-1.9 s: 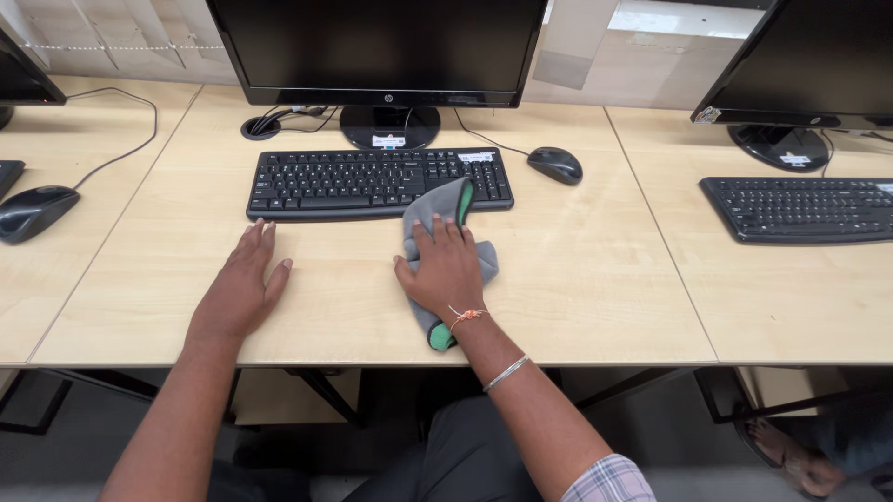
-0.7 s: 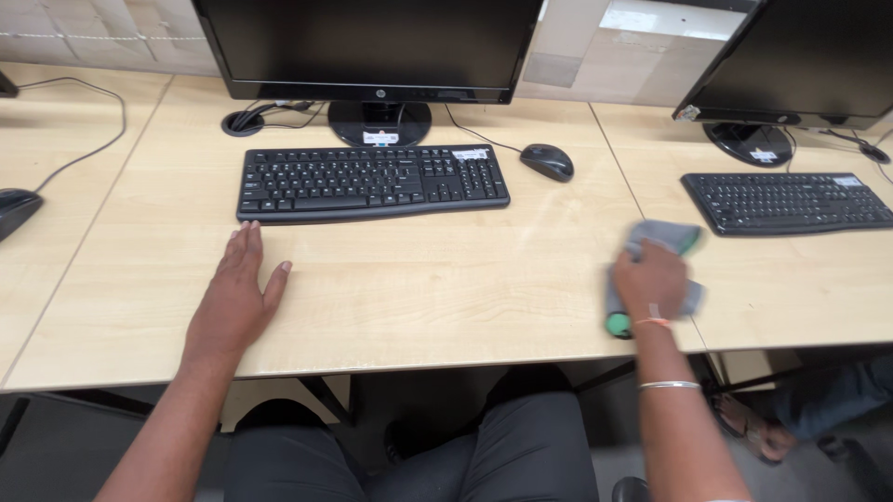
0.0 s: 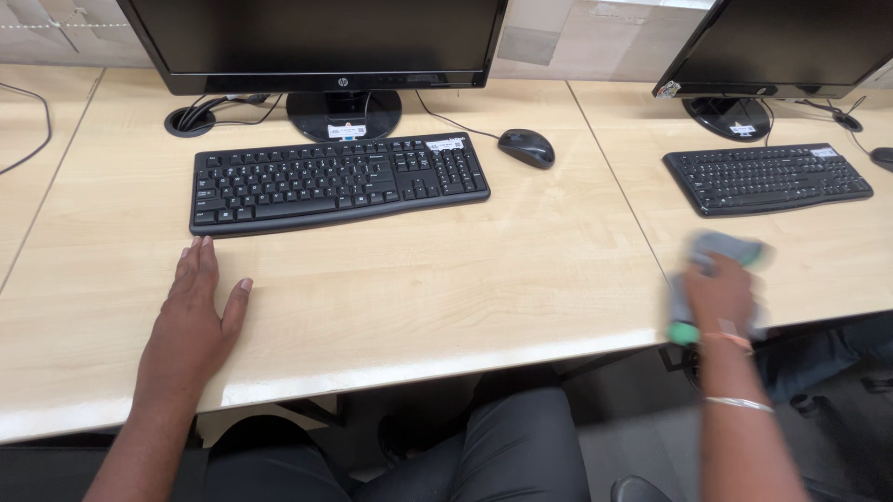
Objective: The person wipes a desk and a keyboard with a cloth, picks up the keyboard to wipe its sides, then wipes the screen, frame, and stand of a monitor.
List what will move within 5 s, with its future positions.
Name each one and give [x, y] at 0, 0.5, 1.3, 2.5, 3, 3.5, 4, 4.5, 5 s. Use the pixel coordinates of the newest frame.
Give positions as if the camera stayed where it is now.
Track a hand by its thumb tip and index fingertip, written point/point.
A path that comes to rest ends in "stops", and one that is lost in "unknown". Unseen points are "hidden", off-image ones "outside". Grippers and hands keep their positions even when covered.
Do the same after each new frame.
grey and green cloth: [716, 286] [777, 280] [515, 216] [488, 200] [410, 190] [549, 200] [400, 184] [440, 170] [537, 189]
black keyboard: [340, 183] [340, 183] [340, 186] [404, 197] stops
left hand: [245, 283]/[203, 243] [245, 285]/[215, 250] [226, 200]/[178, 185] [291, 205]/[253, 190] [288, 205]/[257, 182] [330, 214]/[259, 179] [360, 244]/[260, 165] [355, 246]/[256, 168] [355, 247]/[254, 169]
right hand: [694, 268]/[709, 253] [800, 270]/[827, 249] [485, 194]/[494, 174] [421, 182]/[411, 162] [355, 205]/[344, 173] [493, 176]/[507, 157] [323, 187]/[325, 164] [397, 176]/[409, 172] [492, 190]/[483, 161]

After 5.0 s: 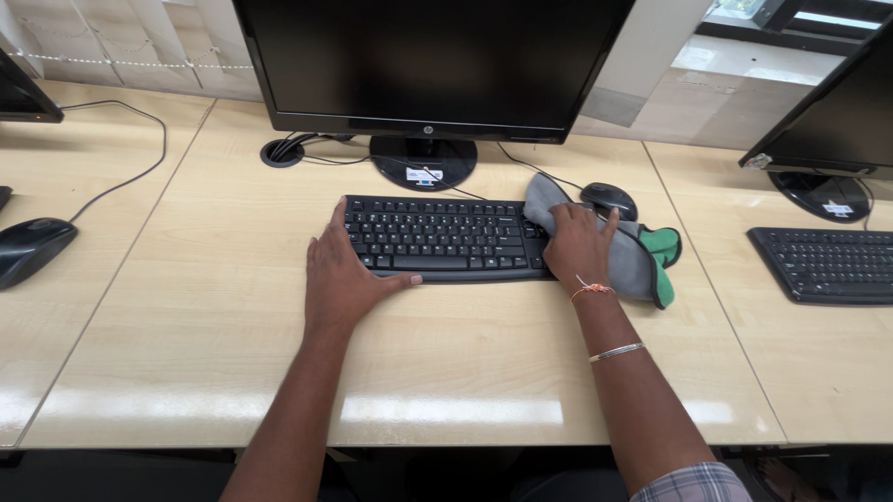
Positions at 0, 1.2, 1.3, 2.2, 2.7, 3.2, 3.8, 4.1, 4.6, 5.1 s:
grey and green cloth: [607, 244] [520, 239] [583, 244] [433, 260] [565, 273] [689, 314] [492, 231] [447, 223] [597, 236] [672, 278]
left hand: [424, 286]/[339, 202] [420, 285]/[331, 196] [419, 287]/[330, 199] [337, 225]/[318, 197] [353, 226]/[323, 199] [399, 252]/[339, 207] [412, 268]/[347, 202] [404, 269]/[340, 203] [404, 270]/[335, 206] [391, 251]/[330, 205]
right hand: [558, 240]/[553, 210] [479, 275]/[462, 254] [539, 272]/[525, 249] [372, 303]/[347, 287] [523, 309]/[486, 280] [609, 274]/[614, 249] [413, 225]/[414, 204] [371, 236]/[363, 207] [538, 218]/[550, 203] [617, 232]/[630, 237]

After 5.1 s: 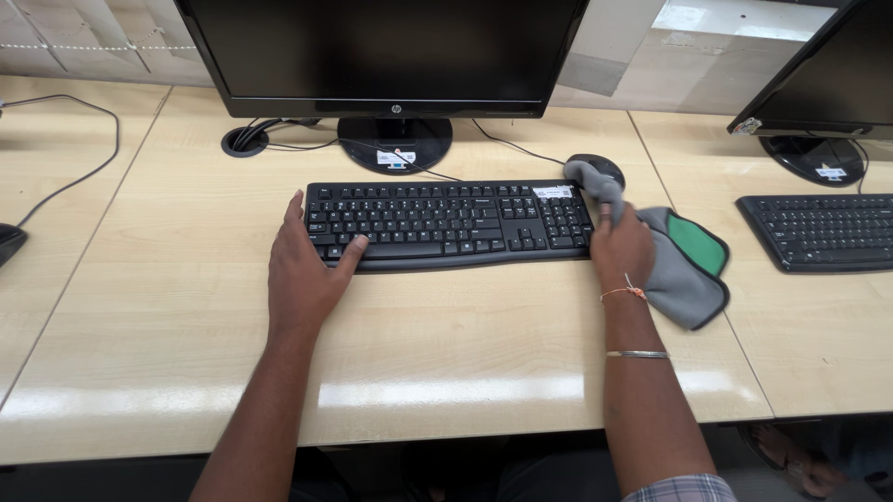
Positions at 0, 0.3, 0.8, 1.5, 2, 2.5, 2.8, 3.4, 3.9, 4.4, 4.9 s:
grey and green cloth: [661, 254] [676, 271] [675, 258] stops
black keyboard: [449, 224] [447, 225] [441, 223] [438, 195] [428, 201] [429, 203] [429, 204] [418, 204] stops
left hand: [365, 240]/[296, 194] [338, 230]/[293, 209] [317, 197]/[286, 201] [241, 207]/[272, 169] [223, 210]/[272, 193] [221, 208]/[272, 191] [220, 212]/[271, 189] [222, 207]/[269, 185] [214, 217]/[252, 187] [210, 220]/[250, 187] [218, 208]/[262, 189]
right hand: [605, 208]/[618, 212] [600, 201]/[647, 176] [552, 205]/[586, 197] [646, 194]/[601, 174] [629, 190]/[591, 187] [617, 187]/[586, 188] [616, 188]/[586, 186] [608, 186]/[579, 185] [602, 189]/[576, 184] stops

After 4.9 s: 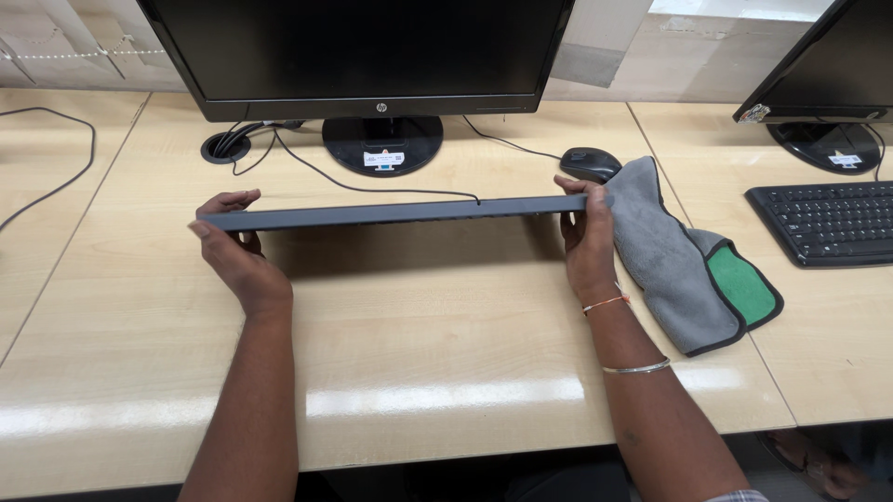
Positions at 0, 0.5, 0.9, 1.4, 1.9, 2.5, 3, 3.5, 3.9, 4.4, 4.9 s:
grey and green cloth: [687, 265] [687, 265] [687, 265] [687, 265] [570, 282] [366, 292] [479, 232] [677, 247] stops
black keyboard: [405, 213] [409, 204] [451, 196] [417, 184] [365, 103] [352, 109] [364, 138] [398, 210] [401, 217] [390, 223] [390, 219]
left hand: [190, 223]/[241, 200] [208, 218]/[257, 192] [272, 203]/[284, 190] [238, 188]/[266, 217] [172, 204]/[219, 192] [151, 197]/[202, 180] [170, 194]/[217, 193] [241, 192]/[268, 221] [244, 197]/[269, 222] [240, 209]/[227, 218] [228, 199]/[228, 218]
right hand: [602, 189]/[575, 186] [609, 182]/[572, 184] [658, 187]/[631, 163] [641, 183]/[657, 161] [519, 261]/[540, 224] [279, 337]/[277, 294] [410, 208]/[413, 192] [629, 196]/[643, 182] [634, 194]/[650, 181] [633, 193]/[649, 181] [612, 197]/[648, 182]

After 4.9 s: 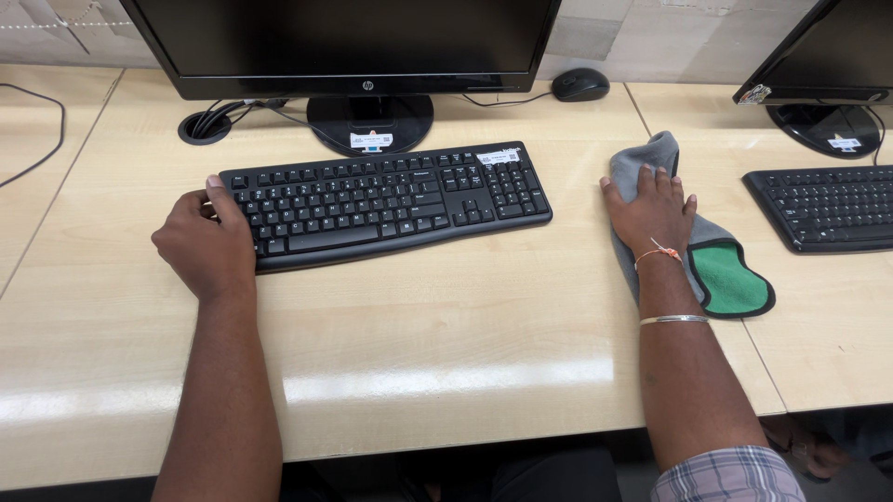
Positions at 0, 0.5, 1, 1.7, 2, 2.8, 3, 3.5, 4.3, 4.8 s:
grey and green cloth: [679, 234] [730, 290] [800, 373] [525, 369] [526, 374] [491, 298] [511, 344] [492, 342] [502, 350] [495, 366]
black keyboard: [384, 204] [382, 205] [382, 217] [356, 266] stops
left hand: [213, 181]/[213, 201] [211, 188]/[218, 209] [274, 235]/[275, 226] [405, 317]/[441, 270] [423, 314]/[440, 272] [378, 267]/[419, 270] [356, 253]/[384, 249] [359, 282]/[343, 250] [363, 299]/[345, 259] [304, 264]/[284, 246]
right hand: [610, 181]/[647, 166] [671, 231]/[692, 214] [791, 322]/[818, 323] [496, 308]/[519, 247] [499, 335]/[513, 314] [678, 156]/[664, 79] [660, 201]/[659, 162] [618, 249]/[629, 198] [631, 250]/[630, 211] [662, 220]/[654, 210]

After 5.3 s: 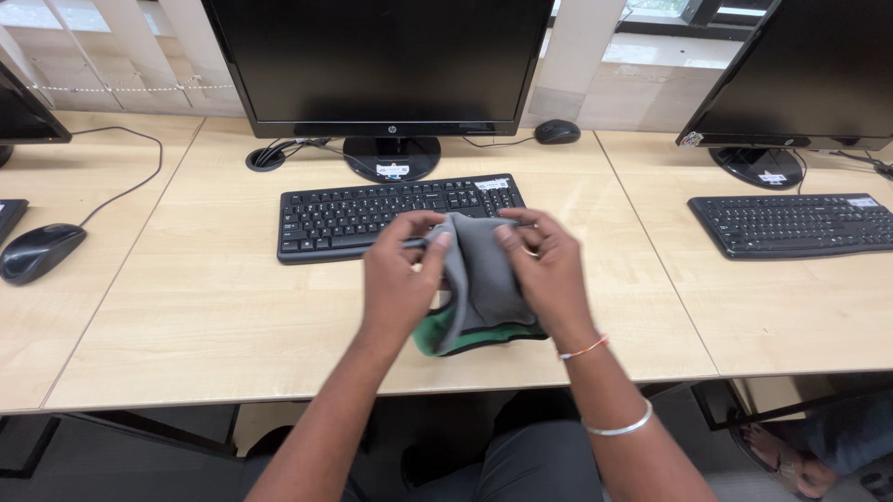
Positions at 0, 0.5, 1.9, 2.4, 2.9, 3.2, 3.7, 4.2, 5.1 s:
grey and green cloth: [480, 283] [489, 278] [455, 176] [461, 164] [460, 175] [531, 190] [383, 198] [324, 171] [463, 186]
left hand: [443, 238]/[442, 223] [443, 248]/[440, 225] [392, 220]/[375, 200] [393, 221]/[375, 200] [391, 235]/[376, 212] [395, 244]/[380, 221] [401, 248]/[367, 226] [410, 246]/[375, 212] [397, 242]/[369, 219]
right hand: [500, 238]/[499, 220] [496, 265]/[498, 251] [404, 175]/[419, 157] [417, 160]/[431, 149] [428, 194]/[434, 168] [499, 182]/[509, 193] [351, 207]/[357, 205] [278, 192]/[273, 171] [441, 190]/[454, 204]

